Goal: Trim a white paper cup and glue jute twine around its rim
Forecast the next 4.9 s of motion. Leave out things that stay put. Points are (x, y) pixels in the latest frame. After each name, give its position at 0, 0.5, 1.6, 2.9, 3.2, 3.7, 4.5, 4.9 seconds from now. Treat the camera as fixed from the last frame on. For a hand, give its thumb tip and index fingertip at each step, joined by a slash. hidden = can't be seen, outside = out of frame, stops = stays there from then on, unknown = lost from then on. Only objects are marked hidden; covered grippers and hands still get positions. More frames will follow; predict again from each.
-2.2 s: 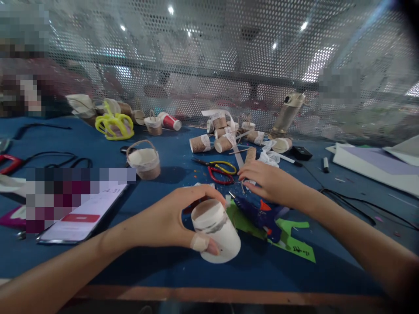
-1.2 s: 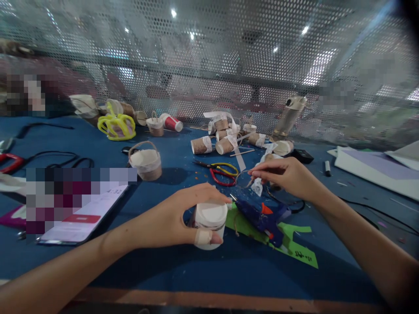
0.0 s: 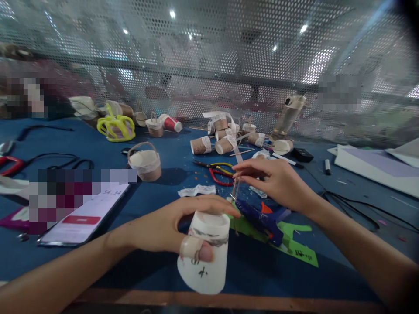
white paper cup: (205, 251) (202, 230) (208, 210) (220, 228) (221, 232) (225, 240) (218, 204) (221, 196)
red and yellow scissors: (219, 172) (219, 172) (219, 172) (219, 172) (219, 172) (219, 172) (245, 158) (269, 194)
jute twine: (236, 180) (257, 166) (240, 183) (260, 184) (237, 186) (259, 164) hidden hidden
left hand: (218, 267)/(241, 217) (219, 225)/(229, 202) (217, 204)/(220, 185) (202, 244)/(202, 231) (201, 247)/(200, 243) (212, 257)/(219, 246) (217, 198)/(221, 186) (218, 200)/(217, 180)
right hand: (243, 176)/(233, 170) (261, 169)/(252, 166) (251, 186)/(245, 188) (257, 179)/(250, 181) (250, 189)/(245, 189) (261, 167)/(252, 165) (244, 163)/(245, 159) (250, 190)/(259, 192)

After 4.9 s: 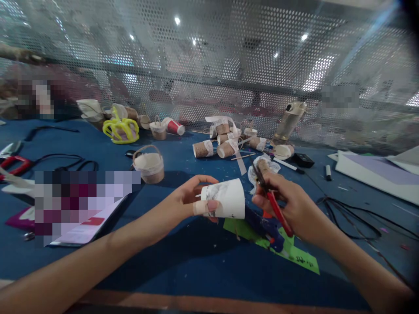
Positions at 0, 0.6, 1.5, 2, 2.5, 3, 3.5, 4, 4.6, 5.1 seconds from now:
white paper cup: (224, 200) (216, 190) (218, 198) stops
red and yellow scissors: (271, 199) (256, 208) (254, 213) (256, 213) (253, 214) (254, 215) (253, 217) (252, 218) (264, 214) (256, 213)
left hand: (221, 204)/(219, 184) (225, 215)/(219, 179) (229, 226)/(231, 193) (229, 226)/(231, 193) (229, 224)/(228, 187) (229, 222)/(226, 185) (229, 222)/(224, 184) (227, 223)/(224, 183) (226, 206)/(227, 189) (228, 213)/(230, 189)
right hand: (251, 194)/(260, 196) (241, 212)/(257, 206) (247, 215)/(260, 211) (247, 212)/(261, 215) (246, 214)/(261, 215) (243, 216)/(261, 217) (243, 215)/(261, 217) (239, 221)/(261, 218) (242, 220)/(265, 212) (239, 220)/(261, 211)

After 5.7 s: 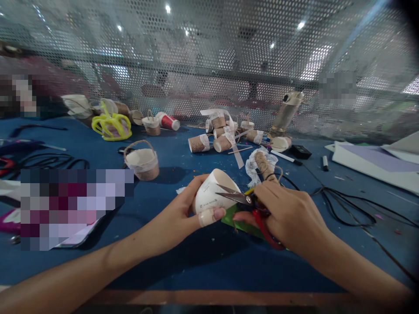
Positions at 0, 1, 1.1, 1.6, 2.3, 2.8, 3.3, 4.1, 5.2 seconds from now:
white paper cup: (216, 193) (217, 197) (216, 196) (216, 202) (214, 200) (205, 194) (213, 199) (216, 241) (218, 239)
red and yellow scissors: (252, 207) (268, 209) (269, 209) (266, 208) (263, 209) (265, 199) (262, 185) (245, 179) (240, 178)
blue hot glue gun: (252, 215) (252, 215) (252, 215) (252, 215) (252, 215) (252, 215) (252, 215) (252, 215) (281, 188)
left hand: (227, 209)/(227, 184) (210, 202)/(224, 192) (207, 197)/(223, 191) (226, 233)/(223, 189) (227, 228)/(223, 190) (214, 216)/(208, 170) (208, 216)/(216, 173) (203, 272)/(233, 220) (208, 282)/(236, 223)
right hand: (236, 213)/(260, 208) (251, 197)/(268, 204) (251, 197)/(268, 205) (249, 196)/(265, 205) (248, 197)/(265, 205) (251, 190)/(269, 200) (249, 188)/(269, 192) (257, 172)/(249, 167) (281, 206)/(265, 185)

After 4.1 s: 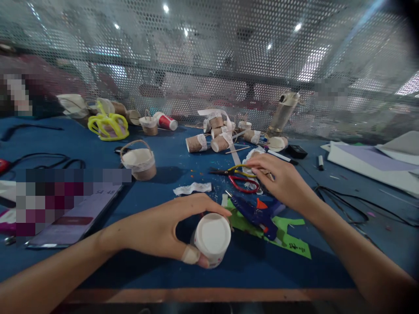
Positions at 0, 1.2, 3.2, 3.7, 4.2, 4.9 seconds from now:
white paper cup: (211, 239) (213, 238) (214, 237) (218, 235) (222, 239) (222, 235)
blue hot glue gun: (257, 215) (276, 187) (295, 157) (286, 171) (275, 173) (288, 171)
left hand: (199, 270)/(228, 218) (204, 279)/(231, 221) (204, 275)/(229, 223) (213, 279)/(236, 223) (217, 283)/(241, 229) (219, 282)/(239, 223)
right hand: (253, 171)/(245, 167) (276, 205)/(261, 184) (279, 162)/(274, 166) (274, 181)/(249, 192) (258, 180)/(246, 186) (280, 183)/(242, 188)

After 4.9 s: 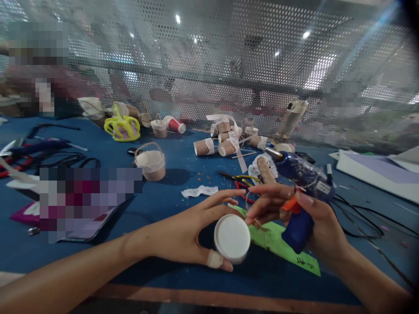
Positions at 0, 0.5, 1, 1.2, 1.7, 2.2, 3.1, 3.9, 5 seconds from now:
white paper cup: (232, 238) (226, 231) (215, 209) (213, 205) (213, 204) (213, 202) (212, 202) (214, 200) (222, 228)
blue hot glue gun: (301, 179) (286, 186) (293, 218) (295, 222) (291, 224) (291, 224) (289, 220) (263, 248) (263, 248)
jute twine: (256, 223) (256, 223) (256, 223) (256, 223) (256, 223) (256, 223) (256, 223) (256, 223) (242, 194)
left hand: (229, 286)/(248, 228) (230, 261)/(238, 225) (229, 216)/(229, 201) (226, 208)/(225, 194) (225, 208)/(224, 191) (226, 208)/(224, 191) (223, 207)/(222, 188) (222, 215)/(226, 189) (228, 261)/(240, 212)
right hand: (291, 190)/(252, 193) (267, 193)/(256, 204) (266, 218)/(271, 222) (266, 218)/(276, 224) (267, 222)/(282, 227) (268, 219)/(284, 227) (270, 217)/(282, 225) (270, 222)/(252, 206) (250, 202)/(244, 207)

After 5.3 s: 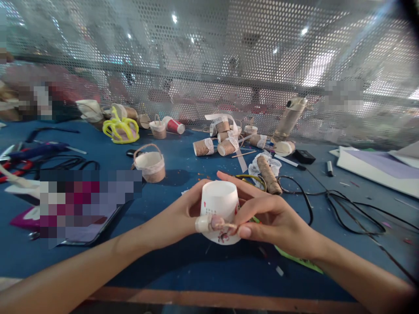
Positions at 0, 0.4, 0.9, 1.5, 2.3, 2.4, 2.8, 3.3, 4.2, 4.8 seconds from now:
white paper cup: (220, 212) (222, 206) (224, 208) (227, 206) (222, 213) (222, 215) (226, 223) (224, 224) (224, 226) (227, 228)
jute twine: (230, 227) (229, 215) (231, 215) (231, 218) (248, 199) (249, 204) (243, 213) (242, 216) (256, 207) (241, 219)
left hand: (229, 223)/(229, 195) (224, 208)/(221, 189) (171, 219)/(172, 193) (228, 223)/(226, 181) (230, 203)/(226, 192) (232, 206)/(226, 195) (243, 219)/(231, 202) (239, 215)/(231, 206) (235, 210)/(233, 207) (243, 217)/(240, 209)
right hand: (238, 238)/(234, 235) (234, 226)/(230, 229) (239, 227)/(236, 229) (237, 224)/(233, 229) (258, 198)/(254, 204) (255, 203)/(252, 211) (247, 213)/(250, 226) (247, 216)/(253, 230) (246, 218)/(246, 208) (245, 224)/(242, 224)

